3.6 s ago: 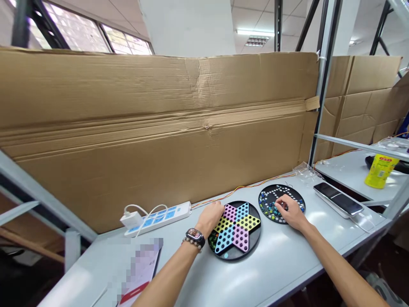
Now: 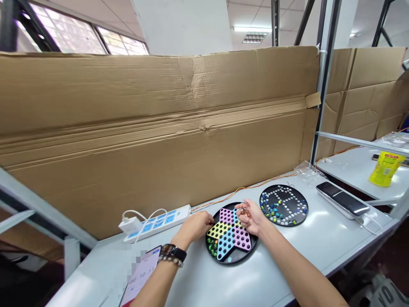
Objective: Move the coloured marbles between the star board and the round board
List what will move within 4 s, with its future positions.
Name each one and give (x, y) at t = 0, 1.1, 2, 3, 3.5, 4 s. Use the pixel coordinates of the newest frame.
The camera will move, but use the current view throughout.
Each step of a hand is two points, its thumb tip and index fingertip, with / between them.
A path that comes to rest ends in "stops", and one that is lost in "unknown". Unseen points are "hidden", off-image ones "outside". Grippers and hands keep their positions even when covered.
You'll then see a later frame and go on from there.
bunch of red marbles: (247, 213) hidden hidden hidden (284, 222) (284, 222)
left hand: (210, 226)/(212, 227) (210, 244)/(213, 245) (208, 244)/(211, 244) (207, 243)/(214, 245) (221, 225)/(225, 229) (217, 245)/(221, 243)
right hand: (241, 200)/(238, 206) (276, 195)/(277, 201) (272, 195)/(274, 198) (269, 196)/(272, 201) (246, 203)/(245, 213) unknown

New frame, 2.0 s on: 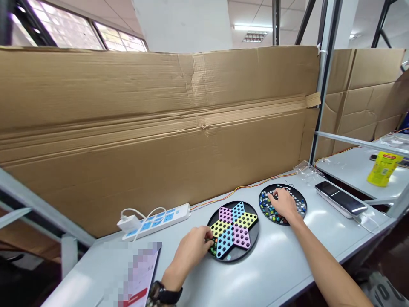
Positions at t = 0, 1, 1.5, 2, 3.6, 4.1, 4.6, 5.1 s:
bunch of green marbles: (213, 247) (214, 247) hidden hidden (268, 250) (263, 253) (284, 219) hidden
left hand: (207, 242)/(210, 242) (206, 241)/(213, 244) (220, 223)/(224, 227) (216, 243)/(220, 242) (207, 232)/(212, 230) (219, 229)/(221, 234) (225, 235)/(229, 234) (210, 237)/(215, 237)
right hand: (271, 194)/(272, 197) (268, 194)/(271, 200) (245, 202)/(244, 211) unknown

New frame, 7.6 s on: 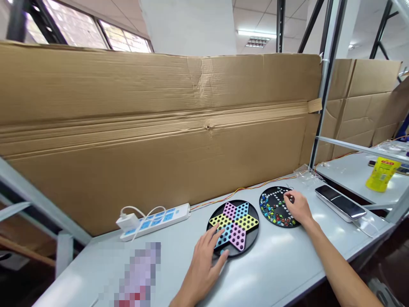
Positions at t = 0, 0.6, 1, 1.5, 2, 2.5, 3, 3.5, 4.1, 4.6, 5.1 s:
bunch of red marbles: (282, 222) hidden hidden hidden (246, 234) (252, 238) stops
right hand: (285, 197)/(283, 200) (282, 225)/(282, 224) (283, 220)/(281, 219) (280, 210)/(278, 212) (246, 239)/(245, 242) (253, 226)/(252, 229) (278, 214)/(274, 216) (253, 227)/(251, 228) (276, 206)/(271, 205) (251, 227)/(251, 227) (271, 200)/(273, 205)

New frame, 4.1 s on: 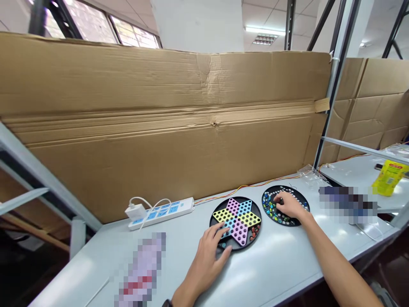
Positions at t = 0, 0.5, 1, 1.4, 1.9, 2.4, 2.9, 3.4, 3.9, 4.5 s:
left hand: (227, 244)/(230, 230) (227, 244)/(231, 230) (227, 244)/(230, 231) (227, 244)/(230, 230) (227, 243)/(230, 230) (227, 243)/(230, 230) (228, 243)/(230, 239) stops
right hand: (278, 204)/(273, 203) (252, 222)/(252, 223) (273, 197)/(275, 203) (282, 217)/(281, 217) (276, 220)/(279, 221) (275, 210)/(272, 209) (274, 209)/(271, 208) (259, 203)/(255, 204) (267, 211)/(264, 207) (270, 209)/(265, 208)

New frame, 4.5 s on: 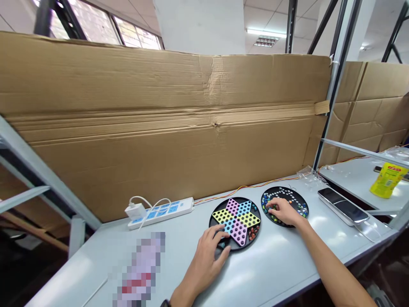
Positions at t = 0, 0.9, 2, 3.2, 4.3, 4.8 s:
right hand: (269, 210)/(265, 209) (255, 209)/(253, 209) (269, 204)/(268, 204) (250, 211)/(249, 216) unknown

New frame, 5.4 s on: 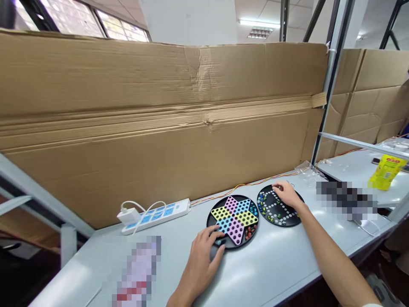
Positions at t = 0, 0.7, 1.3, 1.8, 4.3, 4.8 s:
left hand: (221, 244)/(225, 238) (219, 243)/(223, 236) (220, 244)/(224, 238) (217, 247)/(225, 248) (214, 242)/(219, 241) (216, 242)/(219, 240)
right hand: (273, 188)/(270, 189) (264, 198)/(260, 197) (267, 195)/(262, 193) (261, 199)/(256, 199) (263, 215)/(262, 215) (261, 213)/(257, 212)

